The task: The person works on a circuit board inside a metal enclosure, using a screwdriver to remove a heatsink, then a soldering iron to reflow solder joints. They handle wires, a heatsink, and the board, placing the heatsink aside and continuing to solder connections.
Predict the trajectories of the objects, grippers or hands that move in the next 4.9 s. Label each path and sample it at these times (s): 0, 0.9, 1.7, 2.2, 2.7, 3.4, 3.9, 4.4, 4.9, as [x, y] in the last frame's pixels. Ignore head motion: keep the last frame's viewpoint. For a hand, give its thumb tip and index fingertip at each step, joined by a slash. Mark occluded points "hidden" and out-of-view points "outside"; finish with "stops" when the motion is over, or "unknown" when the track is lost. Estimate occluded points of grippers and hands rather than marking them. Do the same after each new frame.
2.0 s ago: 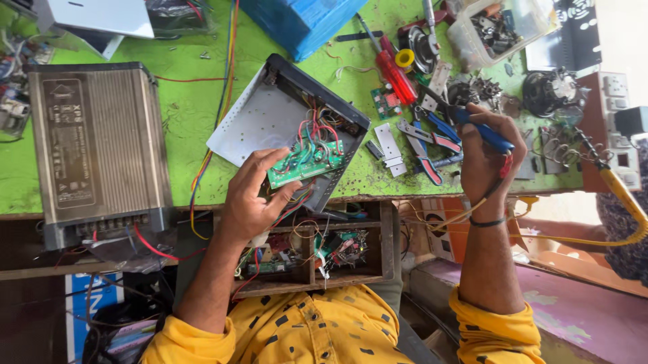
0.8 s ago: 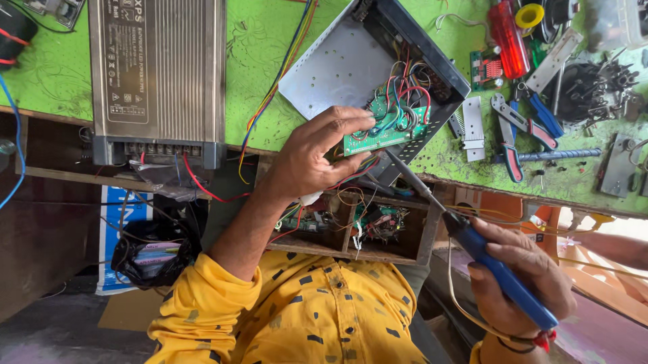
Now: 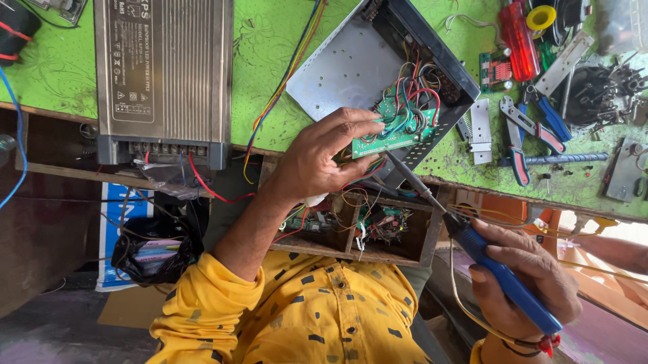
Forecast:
blue-handled soldering iron: [470, 240] [468, 238] [470, 237] [473, 235] [472, 236] [496, 211] [491, 224] [487, 224] [484, 224]
right hand: [475, 260]/[499, 245] [475, 265]/[497, 248] [478, 263]/[500, 243] [481, 260]/[503, 242] [485, 261]/[501, 243] [522, 218]/[523, 213] [513, 239]/[515, 225] [504, 237]/[508, 223] [498, 238]/[506, 224]

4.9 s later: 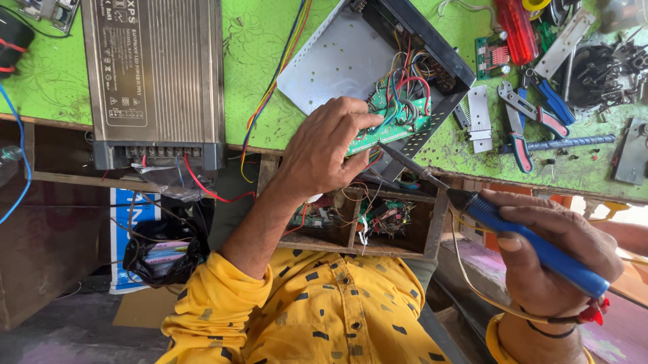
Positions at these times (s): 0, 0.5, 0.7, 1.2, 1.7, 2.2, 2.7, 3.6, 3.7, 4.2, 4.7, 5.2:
right hand: [499, 226]/[509, 212] [500, 230]/[509, 217] [500, 229]/[507, 215] [505, 231]/[509, 215] [506, 229]/[510, 213] [512, 229]/[514, 218] [509, 234]/[514, 220] [504, 237]/[507, 225] [503, 237]/[506, 223] [507, 230]/[510, 218] [501, 223]/[511, 215] [505, 224]/[510, 218]

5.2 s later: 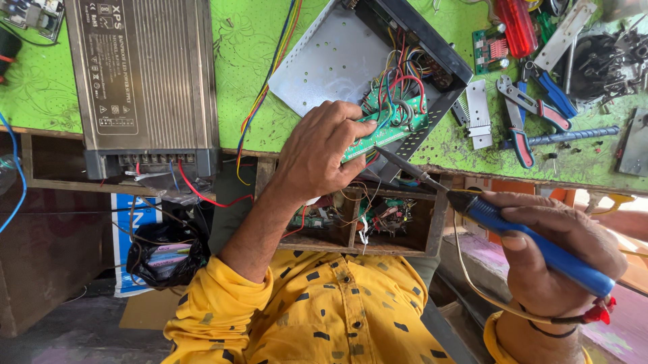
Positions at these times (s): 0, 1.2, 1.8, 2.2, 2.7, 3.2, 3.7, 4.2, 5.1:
blue-handled soldering iron: [486, 213] [482, 214] [486, 217] [489, 213] [564, 227] [640, 120] [620, 169] [472, 230] [461, 228]
right hand: [506, 222]/[512, 215] [506, 234]/[510, 221] [512, 228]/[515, 219] [505, 232]/[508, 219] [583, 255]/[576, 235] outside/[644, 132] [645, 190]/[627, 168] [511, 249]/[517, 237] [506, 243]/[513, 232]

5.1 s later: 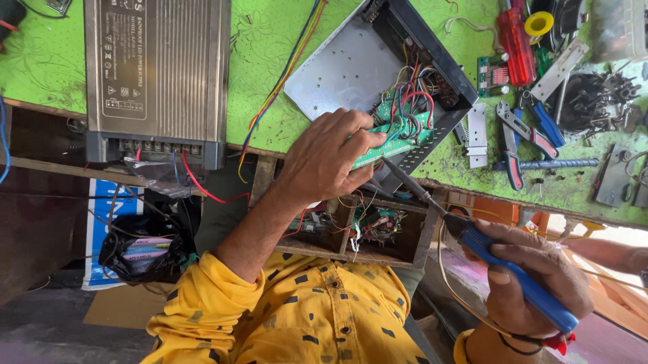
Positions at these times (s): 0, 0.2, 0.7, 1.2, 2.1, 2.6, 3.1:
green circuit board with wires: [395, 138] [395, 137] [394, 137] [394, 136] [362, 132] [359, 111] [367, 113]
blue-handled soldering iron: [476, 240] [484, 244] [480, 234] [492, 221] outside outside outside
left hand: [370, 167]/[379, 136] [371, 169]/[379, 135] [369, 169]/[379, 136] [368, 168]/[378, 136] [343, 154]/[345, 128] [350, 133]/[339, 103] [347, 131]/[345, 106]
right hand: [495, 259]/[501, 250] [504, 269]/[508, 253] [505, 264]/[505, 251] [543, 237]/[512, 229] outside outside unknown

